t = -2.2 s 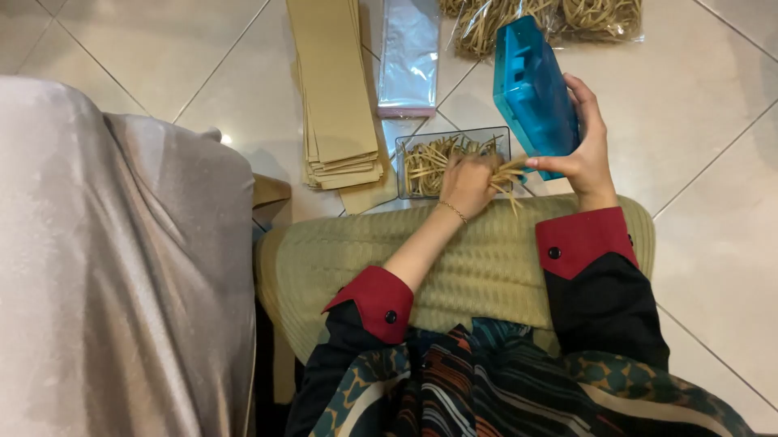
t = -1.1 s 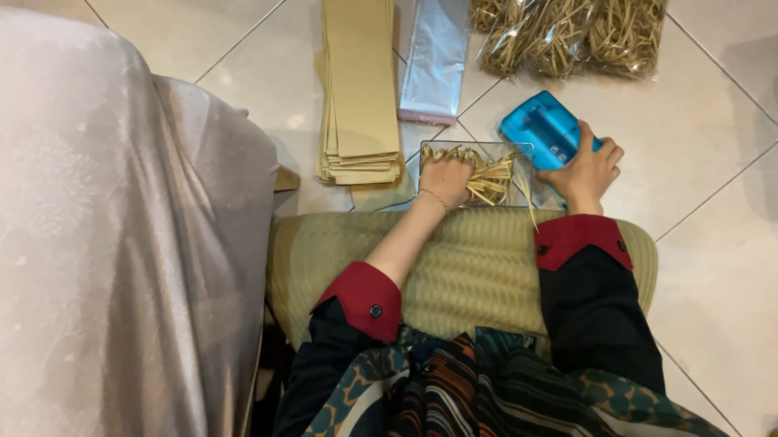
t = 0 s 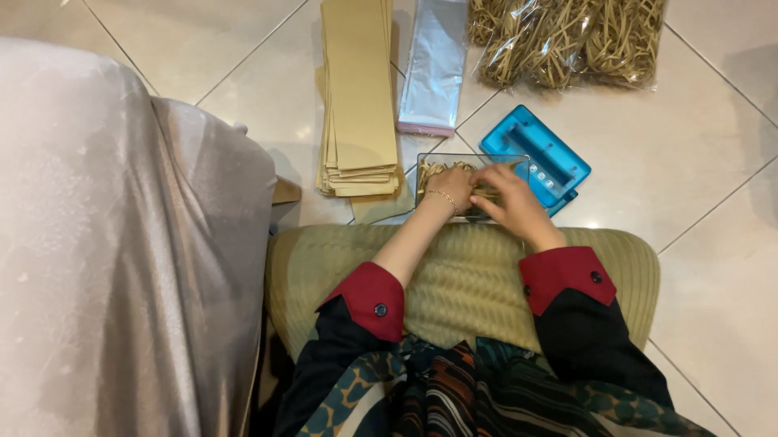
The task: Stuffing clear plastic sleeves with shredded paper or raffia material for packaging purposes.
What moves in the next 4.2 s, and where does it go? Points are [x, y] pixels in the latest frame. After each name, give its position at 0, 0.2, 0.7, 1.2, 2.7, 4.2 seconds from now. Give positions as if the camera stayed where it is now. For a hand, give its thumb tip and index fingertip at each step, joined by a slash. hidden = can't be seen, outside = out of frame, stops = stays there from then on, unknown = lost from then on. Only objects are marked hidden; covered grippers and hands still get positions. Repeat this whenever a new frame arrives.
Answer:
clear plastic sleeve: hidden hidden hidden hidden [440, 100] [459, 180]
left hand: [471, 197]/[466, 186] [473, 208]/[470, 180] [436, 190]/[437, 176] [461, 184]/[457, 179] [439, 144]/[441, 136] [450, 186]/[449, 163]
right hand: [471, 201]/[468, 183] [482, 196]/[481, 194] [480, 197]/[478, 194] [533, 166]/[518, 166] [479, 179]/[484, 168] [480, 183]/[480, 174]

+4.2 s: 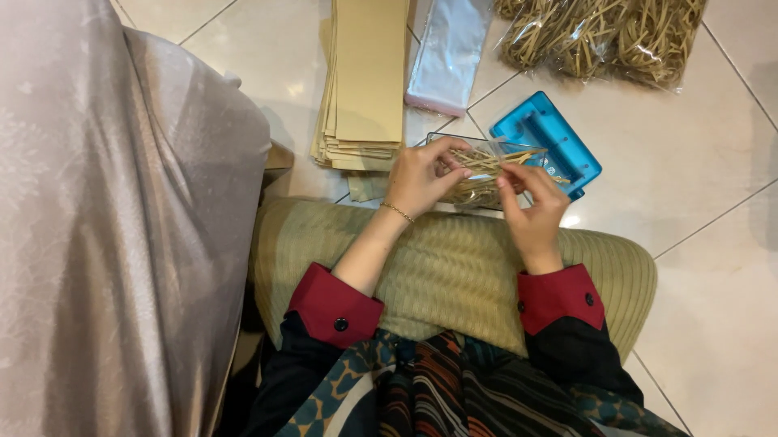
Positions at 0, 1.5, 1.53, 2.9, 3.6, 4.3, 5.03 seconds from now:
clear plastic sleeve: [477, 170] [431, 190] [431, 188] [382, 176] [394, 171] [379, 125] [408, 95]
bunch of shredded brown paper: [486, 174] [486, 174] [486, 174] [493, 174] [486, 175] [487, 173] [484, 192]
left hand: [465, 175]/[468, 150] [445, 196]/[457, 145] [442, 194]/[454, 143] [410, 181]/[422, 134] [436, 169]/[450, 122] [447, 158]/[451, 148] [456, 143]/[458, 140]
right hand: [498, 176]/[501, 167] [477, 188]/[465, 178] [487, 182]/[473, 173] [491, 176]/[488, 166] [472, 185]/[472, 171] [483, 175]/[477, 161] [474, 195]/[470, 194]

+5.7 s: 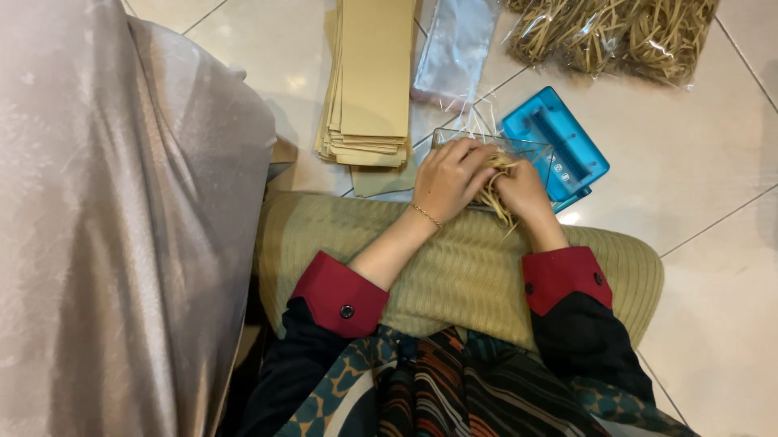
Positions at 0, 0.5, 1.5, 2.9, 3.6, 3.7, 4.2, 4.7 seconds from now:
clear plastic sleeve: [456, 103] [453, 95] [465, 96] [468, 99] [450, 103] [448, 106] [463, 124] [459, 112]
bunch of shredded brown paper: [496, 180] [487, 183] [495, 184] [489, 164] [467, 148] [467, 152] [477, 154] [469, 150]
left hand: [489, 170]/[492, 153] [472, 151]/[483, 146] [492, 162]/[506, 150] [510, 171]/[492, 151] [465, 135]/[438, 101] [469, 135]/[432, 87] [492, 151]/[477, 113] [490, 145]/[479, 125]
right hand: [484, 170]/[489, 176] [484, 163]/[488, 167] [490, 153]/[498, 149] [495, 154]/[517, 144] [467, 177]/[474, 152] [474, 171]/[481, 157] [498, 157]/[508, 163] [486, 162]/[495, 155]

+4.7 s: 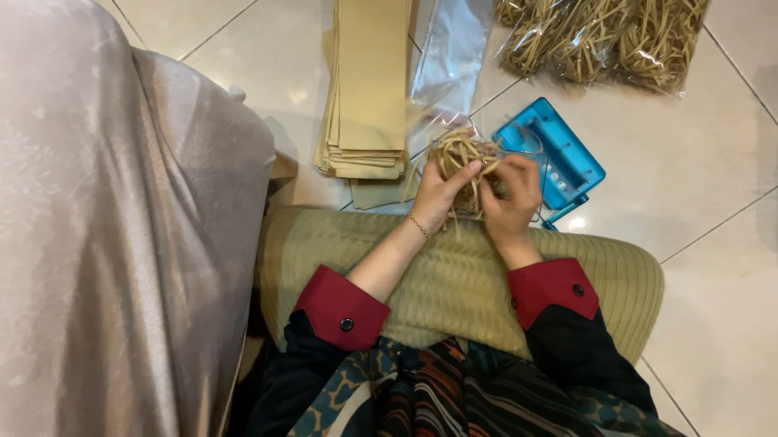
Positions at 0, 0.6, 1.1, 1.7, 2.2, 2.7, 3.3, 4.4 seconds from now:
clear plastic sleeve: [452, 124] [437, 116] [441, 104] [421, 102] [433, 99] [442, 106] [434, 121] [425, 119]
bunch of shredded brown paper: [463, 160] [455, 147] [460, 139] [442, 131] [448, 117] [451, 124] [440, 133] [429, 126]
left hand: [483, 156]/[472, 136] [470, 144]/[458, 140] [500, 175]/[493, 156] [466, 144]/[458, 135] [495, 173]/[492, 154] [466, 138]/[448, 119] [442, 139]/[430, 125] [427, 128]/[442, 128]
right hand: [480, 171]/[489, 165] [478, 170]/[517, 147] [488, 168]/[488, 159] [488, 181]/[493, 170] [488, 171]/[487, 144] [519, 160]/[503, 148] [506, 169]/[488, 151] [515, 165]/[480, 144]

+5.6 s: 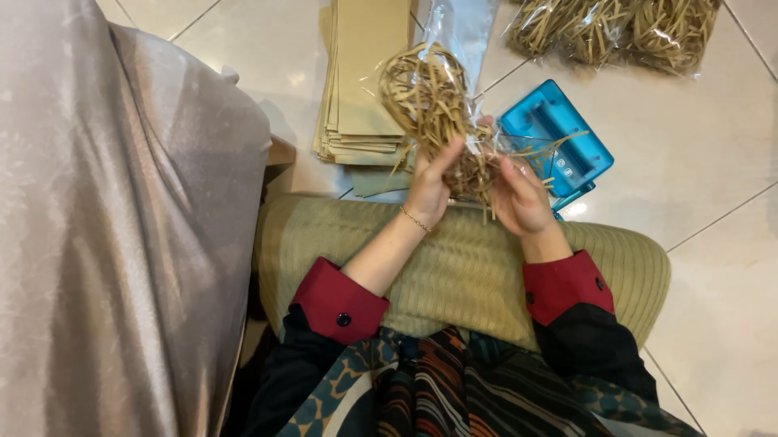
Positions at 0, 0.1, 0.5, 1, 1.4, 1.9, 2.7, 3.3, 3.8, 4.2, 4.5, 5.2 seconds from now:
clear plastic sleeve: [435, 100] [417, 103] [403, 94] [367, 80] [367, 79] [365, 80] [398, 108] [393, 103] [416, 110] [421, 111] [436, 117] [411, 117]
bunch of shredded brown paper: [435, 109] [420, 109] [407, 99] [363, 78] [367, 79] [365, 80] [393, 106] [388, 100] [416, 110] [421, 111] [436, 117] [413, 119]
left hand: [476, 128]/[465, 106] [441, 116]/[427, 101] [453, 144]/[442, 120] [436, 115]/[410, 88] [437, 120]/[421, 100] [434, 123]/[419, 102] [434, 121]/[412, 112] [449, 131]/[427, 107] [479, 146]/[459, 115] [490, 155]/[476, 133] [494, 170]/[479, 132] [460, 132]/[439, 131]
right hand: [505, 157]/[477, 142] [517, 149]/[480, 139] [530, 139]/[489, 125] [465, 178]/[492, 127] [413, 211]/[443, 137] [424, 199]/[430, 182] [493, 155]/[484, 147] [502, 153]/[514, 135] [493, 159]/[505, 161] [497, 151]/[535, 148] [492, 150]/[549, 147] [475, 180]/[502, 132]

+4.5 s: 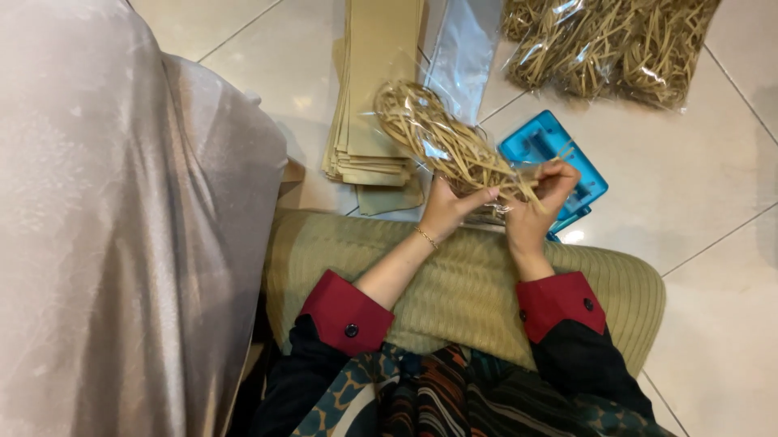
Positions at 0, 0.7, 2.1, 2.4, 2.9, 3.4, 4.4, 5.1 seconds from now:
clear plastic sleeve: [442, 141] [419, 140] [424, 137] [415, 134] [426, 137] [457, 146] [426, 135] [405, 124]
bunch of shredded brown paper: [442, 141] [421, 142] [427, 139] [415, 134] [426, 137] [457, 146] [426, 135] [407, 126]
left hand: [496, 191]/[482, 155] [466, 155]/[445, 154] [485, 179]/[462, 150] [485, 173]/[471, 158] [497, 182]/[477, 154] [509, 199]/[496, 172] [496, 186]/[475, 151] [466, 170]/[445, 138]
right hand: [495, 172]/[548, 171] [479, 199]/[504, 156] [515, 175]/[534, 172] [502, 186]/[500, 165] [489, 182]/[503, 176] [497, 182]/[527, 162] [497, 187]/[512, 167] [517, 186]/[490, 162]

